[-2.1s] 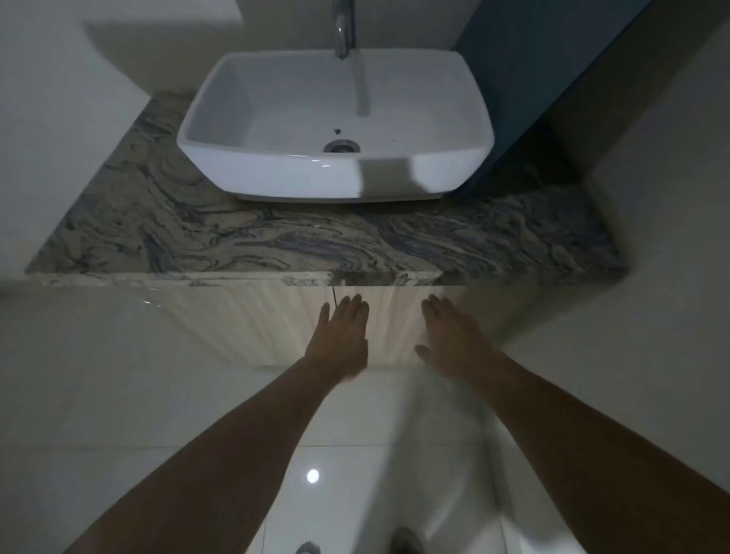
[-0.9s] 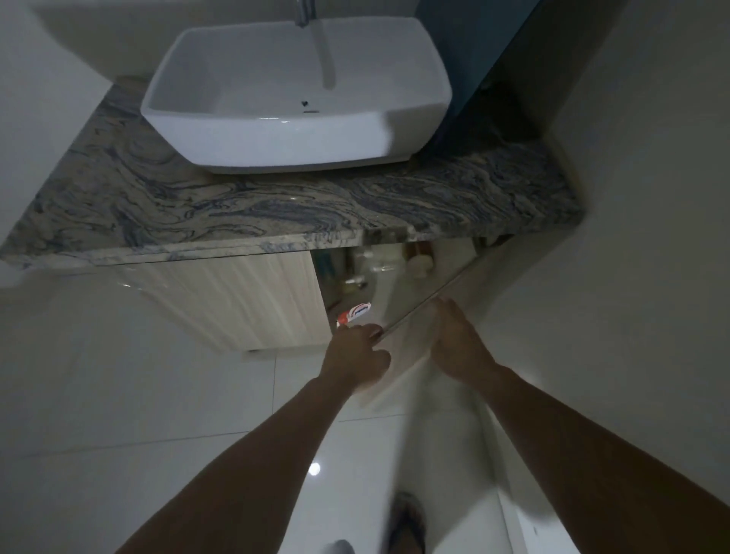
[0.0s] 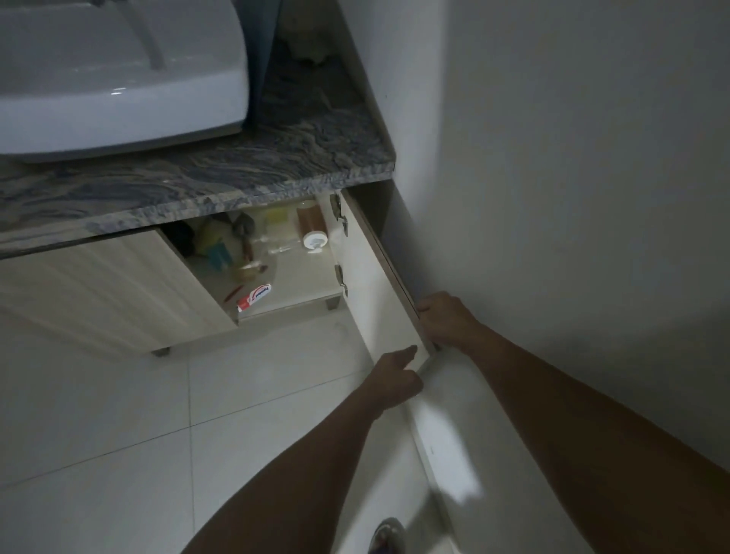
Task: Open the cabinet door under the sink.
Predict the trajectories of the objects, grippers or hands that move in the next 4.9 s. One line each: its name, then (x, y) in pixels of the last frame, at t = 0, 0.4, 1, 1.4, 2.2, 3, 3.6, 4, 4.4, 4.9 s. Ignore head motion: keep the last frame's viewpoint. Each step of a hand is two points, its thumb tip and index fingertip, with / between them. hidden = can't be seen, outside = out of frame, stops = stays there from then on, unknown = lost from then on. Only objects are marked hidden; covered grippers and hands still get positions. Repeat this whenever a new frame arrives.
light wood cabinet door: (382, 299) (382, 302) (397, 256) stops
light wood cabinet door: (103, 291) (103, 291) (103, 291) (100, 294) (102, 328) (11, 391) outside outside outside outside
left hand: (418, 391)/(412, 351) (347, 368)/(342, 337) (147, 315)/(143, 282) (85, 295)/(76, 249) (76, 347)/(56, 306) outside outside outside (42, 382)/(42, 352) (199, 309)/(196, 294)
right hand: (430, 320)/(428, 329) (399, 307)/(399, 306) (206, 274)/(211, 258) (134, 272)/(134, 235) (133, 298)/(134, 304) outside outside outside (139, 336)/(145, 311) (261, 291)/(263, 276)

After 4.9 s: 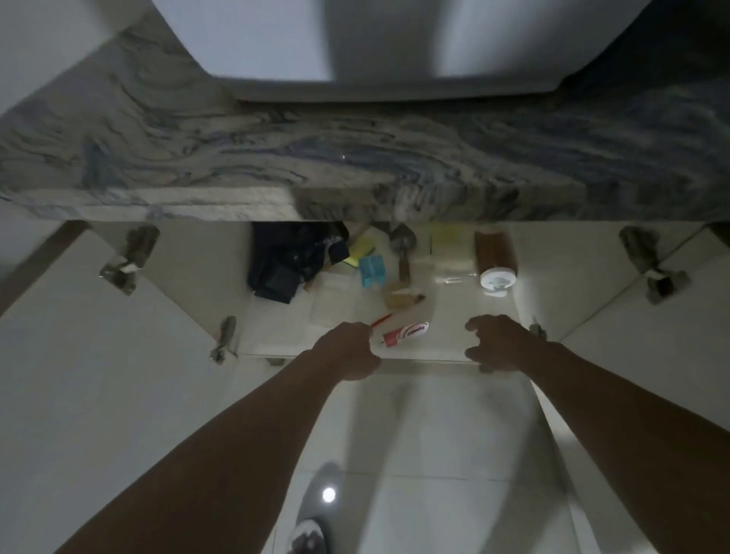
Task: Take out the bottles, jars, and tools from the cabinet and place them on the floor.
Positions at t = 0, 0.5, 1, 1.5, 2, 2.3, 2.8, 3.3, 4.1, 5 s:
large amber bottle with white pump lid: (495, 262) (495, 262) (491, 273) (490, 274) (494, 291) (498, 293) (494, 319) (506, 387) (501, 403) (511, 400)
left hand: (377, 358)/(371, 330) (440, 319)/(442, 296) (482, 287)/(483, 266) (475, 293)/(482, 268) (487, 312)/(490, 280) (485, 300)/(493, 282) (492, 314)/(489, 307) (500, 380)/(494, 371) (488, 417)/(495, 406) (469, 363)/(469, 363)
right hand: (467, 352)/(465, 326) (500, 316)/(508, 296) (504, 285)/(509, 270) (503, 281)/(504, 272) (507, 293)/(515, 282) (512, 282)/(520, 282) (512, 315)/(520, 311) (523, 391)/(531, 390) (521, 409)/(522, 401) (508, 373)/(507, 367)

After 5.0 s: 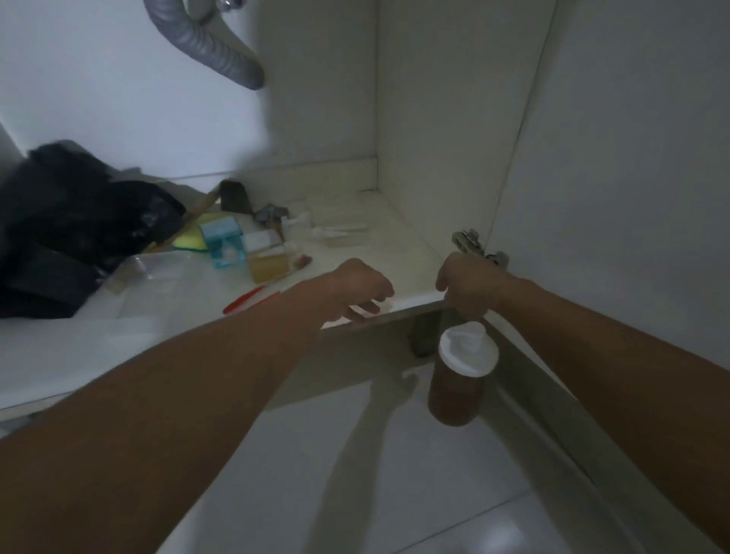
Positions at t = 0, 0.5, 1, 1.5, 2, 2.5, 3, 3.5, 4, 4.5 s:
small clear pump bottle: (339, 234) (339, 234) (339, 234) (339, 234) (364, 225) (349, 244) (360, 253) (359, 348) (355, 445) (371, 440)
large clear square pump bottle: (331, 212) (331, 212) (331, 212) (331, 212) (382, 219) (401, 233) (409, 231) (399, 290) (406, 435) (411, 418)
left hand: (389, 292)/(390, 296) (281, 249)/(274, 239) (280, 250)/(277, 229) (316, 230)/(313, 212) (350, 219)/(339, 217) (363, 226)/(355, 226) (371, 242)/(344, 230) (370, 353)/(356, 342) (361, 466)/(354, 437) (371, 449)/(373, 428)
right hand: (448, 293)/(445, 291) (340, 261)/(345, 257) (333, 228)/(331, 212) (353, 218)/(341, 202) (371, 218)/(386, 199) (388, 233)/(403, 218) (391, 246)/(425, 215) (390, 322)/(409, 261) (403, 464)/(428, 409) (405, 439)/(433, 398)

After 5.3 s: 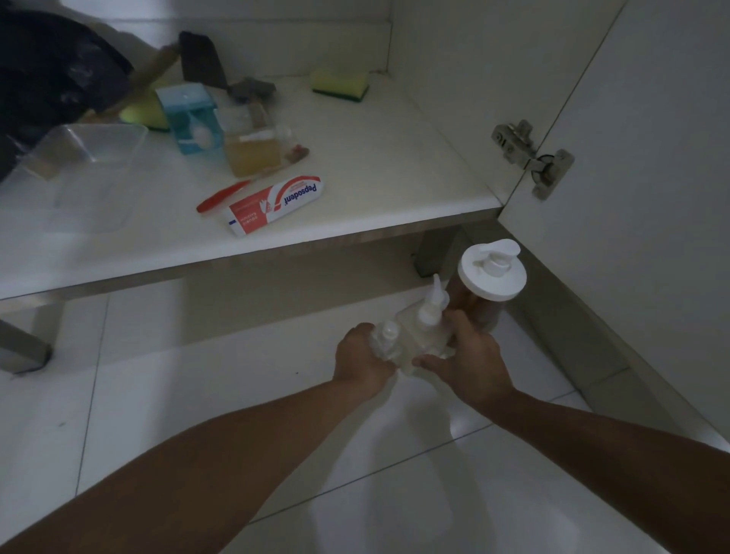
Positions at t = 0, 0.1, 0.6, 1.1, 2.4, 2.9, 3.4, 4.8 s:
blue square pump bottle: (190, 118) (190, 118) (190, 118) (190, 118) (190, 118) (200, 122) (184, 76) (290, 387)
yellow square pump bottle: (253, 150) (253, 150) (253, 150) (253, 150) (253, 150) (262, 155) (254, 83) (343, 362)
left hand: (395, 362)/(378, 337) (391, 359)/(379, 333) (382, 356)/(370, 322) (384, 373)/(353, 335) (157, 108)/(141, 33) (191, 133)/(177, 82) (182, 80)/(154, 40) (271, 375)/(272, 373)
right hand: (414, 361)/(437, 318) (412, 358)/(435, 317) (408, 345)/(439, 314) (426, 346)/(446, 307) (227, 86)/(237, 98) (238, 97)/(259, 107) (215, 38)/(226, 57) (316, 394)/(351, 352)

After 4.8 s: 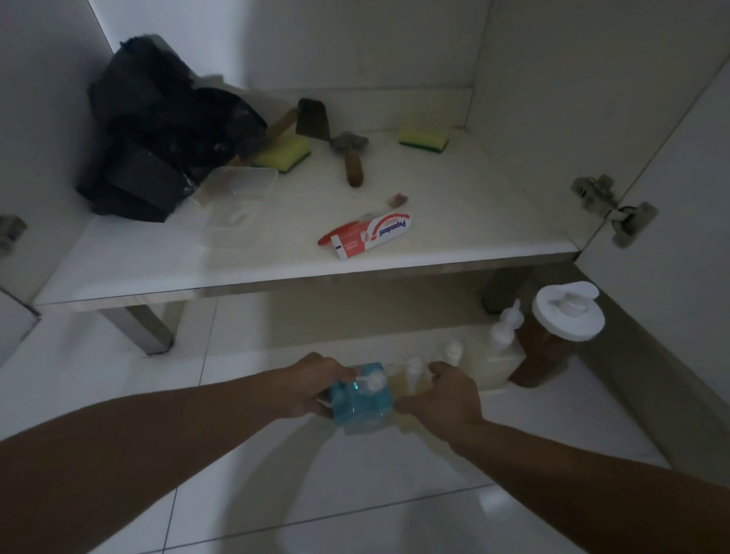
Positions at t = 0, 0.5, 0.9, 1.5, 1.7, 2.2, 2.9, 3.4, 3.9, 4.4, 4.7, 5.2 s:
blue square pump bottle: (362, 399) (369, 391) (370, 391) (382, 388) stops
small hoe with long wooden handle: (262, 139) (262, 139) (262, 139) (262, 139) (262, 139) (262, 139) (262, 139) (263, 131) (251, 135) (258, 79) (221, 50) (112, 119)
metal trowel with wooden handle: (351, 155) (351, 155) (351, 155) (351, 155) (351, 155) (351, 155) (351, 155) (349, 150) (357, 147) (372, 112) (352, 92) (254, 163)
left hand: (353, 381)/(351, 381) (357, 379)/(355, 382) (354, 386)/(353, 379) (345, 371)/(346, 363) (346, 344)/(343, 344) (308, 190)/(296, 194) (321, 184)/(318, 171) (245, 138)/(241, 140) (245, 139)/(221, 117) (255, 84)/(240, 79) (218, 64)/(227, 70) (122, 120)/(139, 136)
right hand: (393, 403)/(424, 371) (402, 403)/(415, 387) (416, 362)/(409, 348) (412, 343)/(413, 329) (423, 304)/(421, 306) (355, 186)/(362, 180) (375, 178)/(376, 176) (346, 159)/(355, 154) (346, 145)/(358, 154) (358, 111)/(351, 110) (328, 68)/(327, 81) (246, 162)/(238, 166)

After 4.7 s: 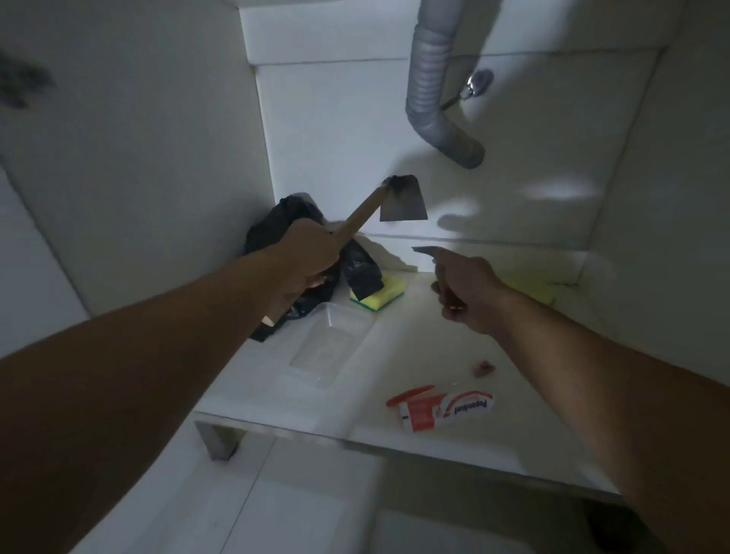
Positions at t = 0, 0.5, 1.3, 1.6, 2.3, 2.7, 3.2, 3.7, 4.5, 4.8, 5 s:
small hoe with long wooden handle: (339, 238) (235, 310) outside outside outside outside outside outside outside outside outside
metal trowel with wooden handle: (445, 272) (329, 351) outside outside outside outside outside outside outside stops
left hand: (333, 248)/(339, 252) (242, 312)/(251, 320) outside outside outside outside outside outside outside/(175, 550) (272, 478)/(269, 463) (335, 406)/(325, 393)
right hand: (423, 257)/(421, 267) (323, 359)/(318, 354) outside outside outside outside outside outside outside (331, 497)/(353, 486) (391, 413)/(410, 411)

